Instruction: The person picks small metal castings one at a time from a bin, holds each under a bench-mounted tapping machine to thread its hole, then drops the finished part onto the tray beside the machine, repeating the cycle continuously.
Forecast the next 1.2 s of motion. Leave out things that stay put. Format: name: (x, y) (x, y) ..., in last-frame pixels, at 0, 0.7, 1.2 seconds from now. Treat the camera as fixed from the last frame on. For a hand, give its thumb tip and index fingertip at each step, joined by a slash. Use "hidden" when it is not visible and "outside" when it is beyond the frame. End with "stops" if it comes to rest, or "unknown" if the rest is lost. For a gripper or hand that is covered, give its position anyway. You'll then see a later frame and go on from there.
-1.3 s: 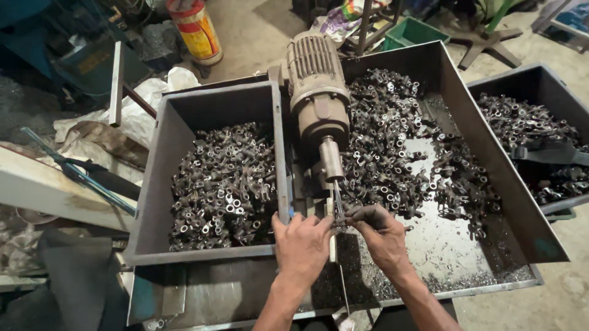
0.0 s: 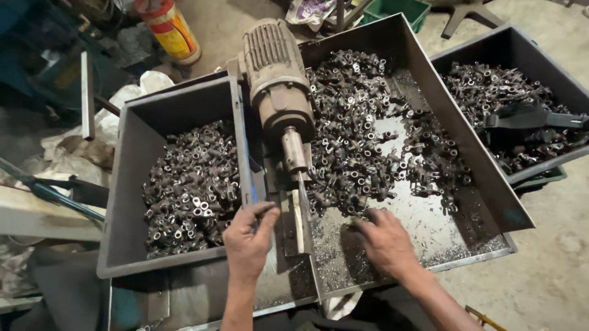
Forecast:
left hand: (271, 211)/(267, 204) (305, 220)/(293, 200) (319, 255)/(303, 220)
right hand: (360, 235)/(355, 216) (336, 226)/(338, 219) (340, 233)/(335, 229)

